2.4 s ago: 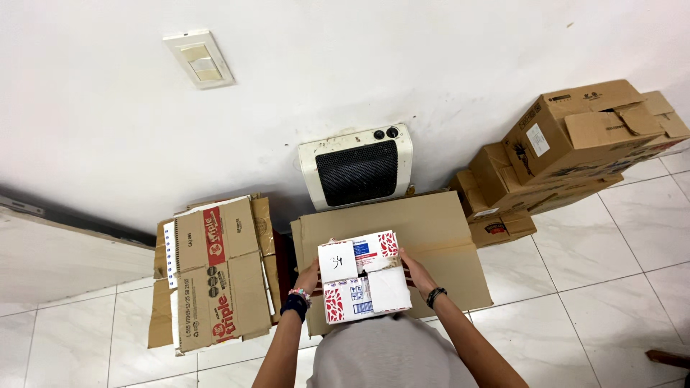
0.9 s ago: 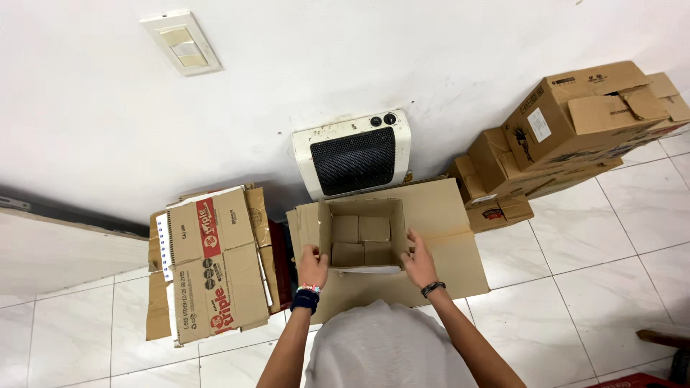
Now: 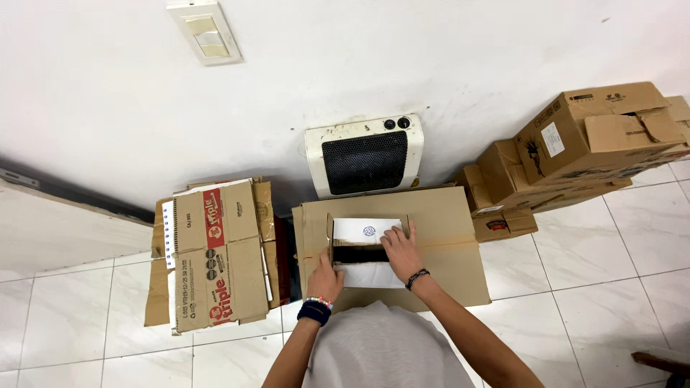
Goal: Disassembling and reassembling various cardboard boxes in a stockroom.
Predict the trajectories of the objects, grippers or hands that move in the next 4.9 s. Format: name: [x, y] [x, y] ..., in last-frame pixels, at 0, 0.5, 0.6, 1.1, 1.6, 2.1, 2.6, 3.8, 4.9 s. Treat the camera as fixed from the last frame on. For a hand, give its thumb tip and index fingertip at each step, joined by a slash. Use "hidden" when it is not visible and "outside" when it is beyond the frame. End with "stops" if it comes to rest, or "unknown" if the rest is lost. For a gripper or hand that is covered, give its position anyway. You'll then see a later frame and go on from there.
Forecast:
left hand: [342, 271]/[327, 249] [341, 264]/[335, 247] [341, 263]/[336, 248] [356, 268]/[349, 253] [372, 251]/[358, 222] [385, 267]/[373, 225] [376, 234]/[367, 224] [370, 264]/[349, 256] [376, 248]/[381, 216]
right hand: [392, 250]/[383, 239] [373, 271]/[371, 228] [375, 267]/[376, 228] [382, 243]/[391, 218] [373, 243]/[385, 207] [387, 233]/[394, 228] [387, 235]/[385, 225] [377, 250]/[405, 244] [375, 241]/[391, 214]

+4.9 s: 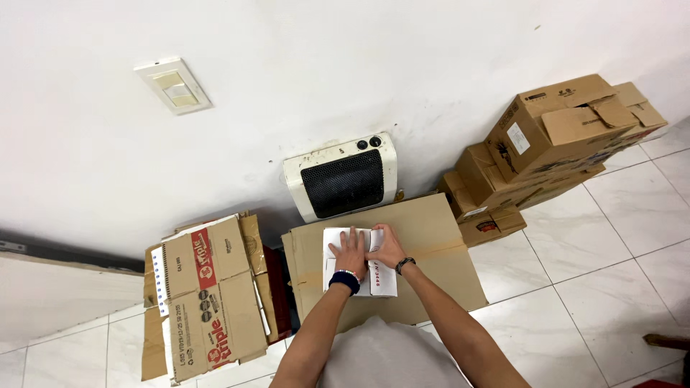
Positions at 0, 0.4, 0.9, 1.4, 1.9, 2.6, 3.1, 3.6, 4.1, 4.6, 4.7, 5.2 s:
small white cardboard box with red and blue print: [361, 262] [360, 260] [357, 260] [357, 259] [359, 254] [357, 246] [363, 256] [390, 271] [463, 279] [527, 258] [555, 247] outside
left hand: [362, 263]/[362, 230] [368, 241]/[359, 231] [359, 227]/[355, 229] [356, 222]/[352, 226] [359, 258]/[359, 242] [327, 246]/[320, 243] [331, 255]/[328, 246] [360, 276]/[350, 261] [432, 286]/[419, 275] [499, 268]/[486, 256] [530, 258]/[513, 243] [670, 170]/[633, 160]
right hand: [360, 256]/[373, 227] [366, 250]/[377, 226] [377, 266]/[369, 240] [377, 265]/[366, 249] [365, 284]/[388, 250] [380, 238]/[390, 237] [382, 261]/[397, 258] [418, 281]/[428, 272] [512, 291]/[511, 277] [591, 275]/[584, 262] [621, 265]/[612, 254] outside

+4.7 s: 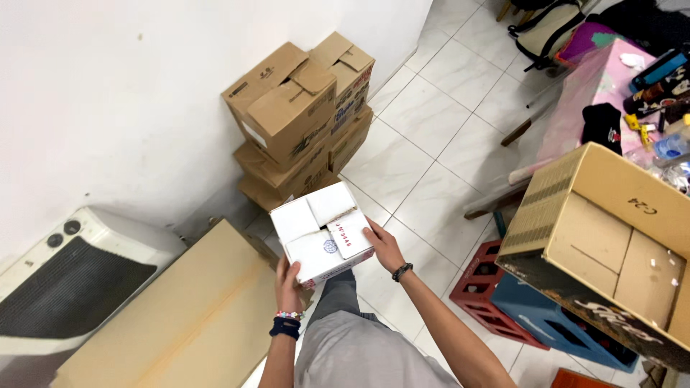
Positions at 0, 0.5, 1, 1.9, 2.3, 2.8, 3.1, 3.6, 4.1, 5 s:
small white cardboard box with red and blue print: [322, 233] [388, 112] [368, 41] [331, 44] stops
left hand: [298, 263]/[289, 249] [364, 124]/[346, 121] [389, 64]/[347, 61] [334, 80]/[312, 69] [339, 84]/[318, 70] [353, 146]/[335, 153] [345, 206]/[328, 215] [296, 257]/[282, 267] [244, 358]/[230, 370] outside
right hand: [364, 228]/[363, 215] [419, 109]/[424, 107] [398, 25]/[396, 25] [363, 23]/[354, 18] [370, 41]/[354, 27] [369, 59]/[356, 46] [349, 127]/[331, 116] [310, 188]/[310, 184] [251, 260]/[251, 263] [190, 346]/[217, 323]

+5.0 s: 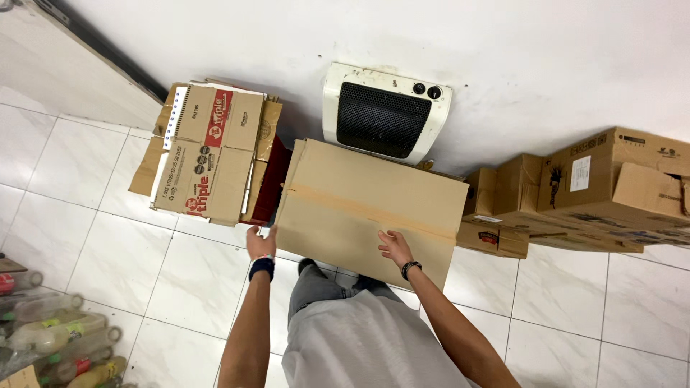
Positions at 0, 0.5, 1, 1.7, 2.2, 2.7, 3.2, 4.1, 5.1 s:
brown cardboard box with red 'triple' logo: [210, 153] [212, 152] [214, 158] [217, 170] [315, 194] [354, 229] [350, 236] [361, 226] [369, 213]
left hand: [278, 222]/[258, 222] [220, 201]/[212, 221] [217, 212]/[214, 225] [180, 220]/[179, 210] [254, 200]/[262, 193] [287, 183]/[295, 213] [277, 185]/[282, 208] [314, 182]/[309, 193] [353, 220]/[339, 208]
right hand: [376, 229]/[388, 233] [276, 186]/[293, 179] [269, 186]/[288, 184] [278, 140]/[293, 139] [376, 191]/[391, 169] [412, 256]/[434, 249] [433, 260]/[436, 251] [366, 224]/[365, 221] [354, 229]/[373, 223]

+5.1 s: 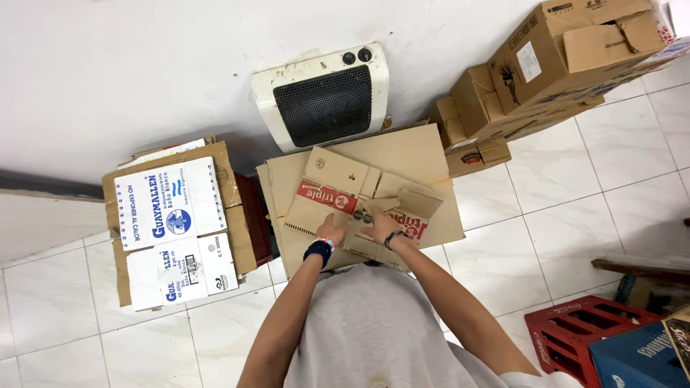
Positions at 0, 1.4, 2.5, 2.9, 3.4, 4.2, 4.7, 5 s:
brown cardboard box with red 'triple' logo: [363, 207] [349, 174] [364, 198] [341, 198] [344, 200] [345, 192] [346, 197] [344, 198]
left hand: [352, 220]/[331, 215] [316, 222]/[313, 212] [306, 235]/[312, 220] [302, 223]/[300, 227] [299, 226]/[293, 218] [302, 229]/[291, 208] [334, 219]/[323, 202] [353, 201]/[341, 164]
right hand: [358, 229]/[370, 212] [398, 199]/[410, 172] [398, 175]/[409, 165] [401, 196]/[403, 177] [396, 189]/[381, 174] [368, 200]/[361, 175] [363, 170]/[387, 129] [362, 169]/[365, 157]

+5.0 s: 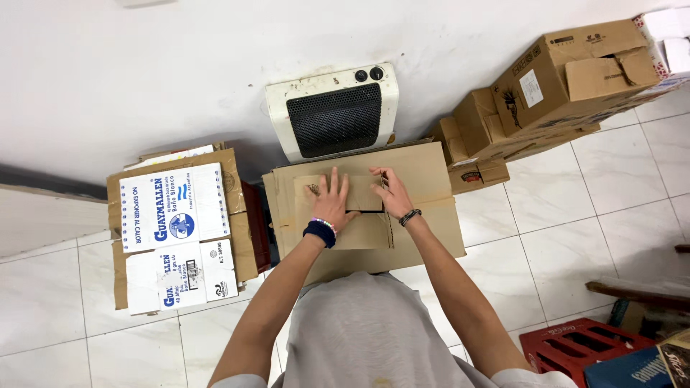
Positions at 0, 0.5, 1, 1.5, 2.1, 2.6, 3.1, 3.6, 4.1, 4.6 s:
brown cardboard box with red 'triple' logo: [347, 211] [348, 211] [342, 205] [345, 208] [345, 237] [345, 236] [348, 232] [343, 235] [337, 189] [338, 213]
left hand: [356, 215]/[346, 178] [350, 178]/[341, 170] [345, 200]/[329, 181] [331, 227]/[314, 223] [353, 230]/[351, 205] [361, 210]/[359, 199] [357, 199]/[355, 192] [314, 202]/[300, 195] [268, 189]/[286, 184] [332, 239]/[316, 222]
right hand: [367, 184]/[370, 172] [377, 196]/[377, 180] [375, 233]/[382, 201] [358, 225]/[384, 218] [362, 227]/[365, 203] [371, 213]/[375, 194] [367, 237]/[369, 216] [390, 211]/[387, 211] [406, 189]/[386, 188] [359, 245]/[371, 220]

